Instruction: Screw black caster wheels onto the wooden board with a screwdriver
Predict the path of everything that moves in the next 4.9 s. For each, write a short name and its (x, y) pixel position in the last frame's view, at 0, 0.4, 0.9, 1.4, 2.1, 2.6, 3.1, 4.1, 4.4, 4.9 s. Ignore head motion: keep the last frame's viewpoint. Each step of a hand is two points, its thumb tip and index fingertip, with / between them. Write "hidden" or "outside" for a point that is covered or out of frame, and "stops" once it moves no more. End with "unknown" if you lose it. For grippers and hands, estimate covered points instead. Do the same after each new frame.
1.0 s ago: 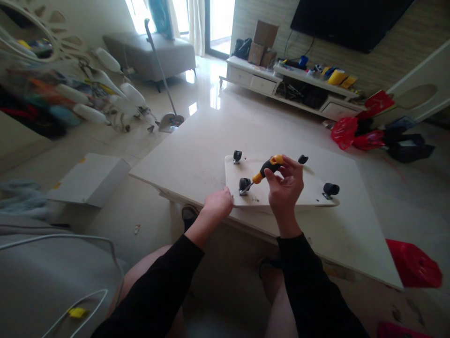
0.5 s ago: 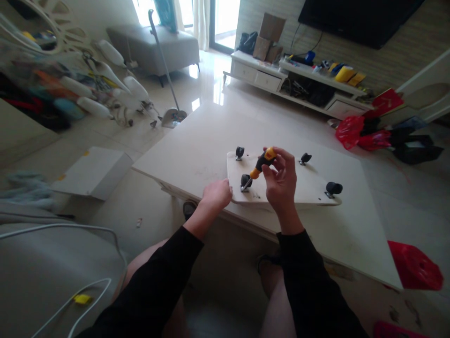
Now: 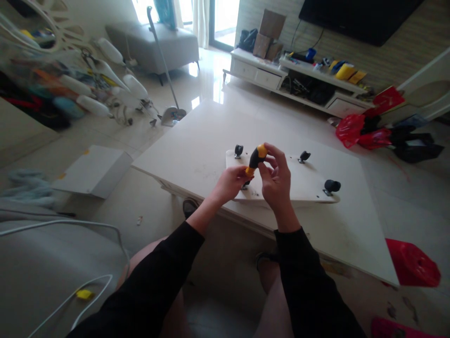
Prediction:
yellow and black screwdriver: (253, 163) (258, 164) (257, 162) (256, 161) (263, 167) (289, 169) (291, 170) (288, 171) stops
left hand: (253, 176)/(255, 176) (252, 179)/(251, 177) (250, 180)/(250, 180) (251, 179)/(251, 180) (252, 183)/(248, 180) (241, 188)/(240, 187) stops
right hand: (258, 165)/(262, 145) (251, 167)/(266, 144) (252, 164)/(268, 144) (248, 167)/(263, 151) (250, 163)/(266, 155) (288, 154)/(302, 155) (291, 155)/(303, 157) (287, 156)/(299, 158) stops

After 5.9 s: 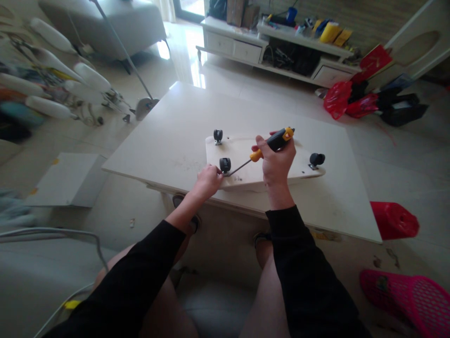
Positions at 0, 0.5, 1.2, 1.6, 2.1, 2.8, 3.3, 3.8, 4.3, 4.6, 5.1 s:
yellow and black screwdriver: (263, 151) (261, 150) (257, 151) (257, 150) (256, 149) (256, 150) (256, 150) (257, 150) (258, 149) (255, 149) (251, 148)
right hand: (257, 135)/(272, 135) (253, 135)/(267, 136) (248, 137)/(260, 137) (244, 139)/(259, 142) (243, 140)/(257, 142) (243, 140)/(257, 143) (243, 140)/(257, 142) (243, 140)/(257, 143) (244, 139)/(260, 143) (242, 139)/(257, 142) (237, 141)/(253, 132)

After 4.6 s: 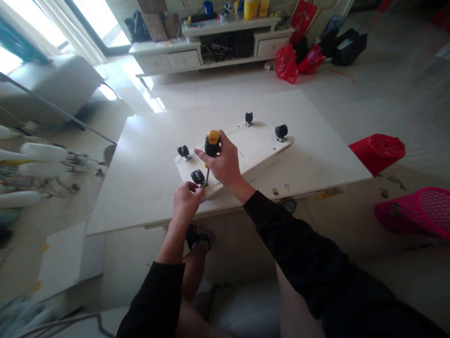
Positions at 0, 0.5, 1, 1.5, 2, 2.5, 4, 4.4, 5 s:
yellow and black screwdriver: (210, 152) (207, 152) (201, 150) (200, 150) (200, 150) (203, 151) stops
right hand: (193, 149)/(208, 145) (191, 153)/(201, 137) (199, 151)/(198, 127) (199, 146)/(192, 128) (199, 146)/(192, 130) (194, 144)/(195, 130) (200, 141)/(200, 127) (204, 143)/(198, 128) (199, 143)/(200, 125)

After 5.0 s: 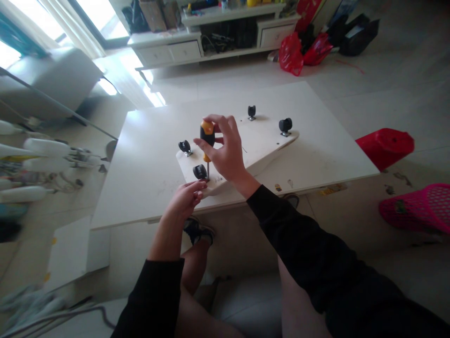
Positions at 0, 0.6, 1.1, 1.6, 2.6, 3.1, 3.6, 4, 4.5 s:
right hand: (200, 136)/(201, 118) (197, 138)/(197, 122) (204, 138)/(196, 116) (194, 141)/(196, 116) (205, 133)/(204, 111) (199, 136)/(199, 117) (204, 136)/(201, 114) (208, 132)/(206, 112) (199, 134)/(213, 108)

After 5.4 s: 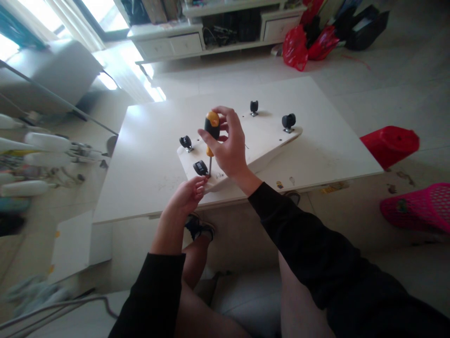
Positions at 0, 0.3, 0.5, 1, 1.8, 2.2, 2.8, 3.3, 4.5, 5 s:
yellow and black screwdriver: (212, 138) (215, 134) (217, 134) (225, 133) (225, 135) (224, 135) (222, 136) (222, 136) (217, 139) (216, 140)
left hand: (206, 179)/(206, 177) (209, 179)/(208, 178) (208, 182)/(208, 179) (207, 181)/(206, 176) (195, 178)/(197, 176) (194, 181)/(198, 177) (199, 182)/(202, 179) (198, 182)/(202, 179) (200, 181)/(203, 182) (200, 179)/(200, 180)
right hand: (202, 127)/(211, 103) (214, 124)/(215, 100) (211, 125)/(218, 93) (229, 114)/(236, 92) (230, 117)/(239, 102) (229, 119)/(238, 104) (226, 119)/(236, 103) (226, 119)/(235, 103) (218, 126)/(224, 111) (217, 127)/(223, 111)

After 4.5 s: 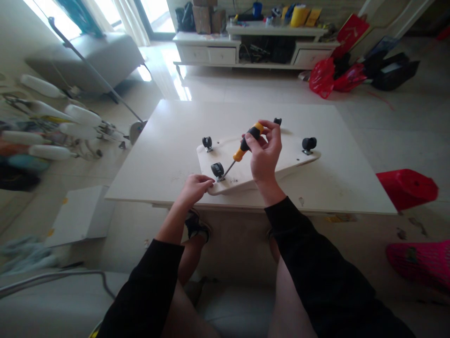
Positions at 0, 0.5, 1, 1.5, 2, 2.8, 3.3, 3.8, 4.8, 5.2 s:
yellow and black screwdriver: (243, 147) (242, 148) (243, 148) (243, 147) (244, 147) (242, 148) (239, 148) (239, 148) (231, 150) (228, 149)
right hand: (248, 136)/(256, 123) (246, 137)/(256, 124) (246, 136)/(256, 123) (247, 136)/(256, 122) (247, 134)/(255, 119) (246, 134)/(255, 119) (239, 135)/(249, 123) (239, 135)/(250, 123) (226, 144)/(235, 123) (223, 142)/(233, 122)

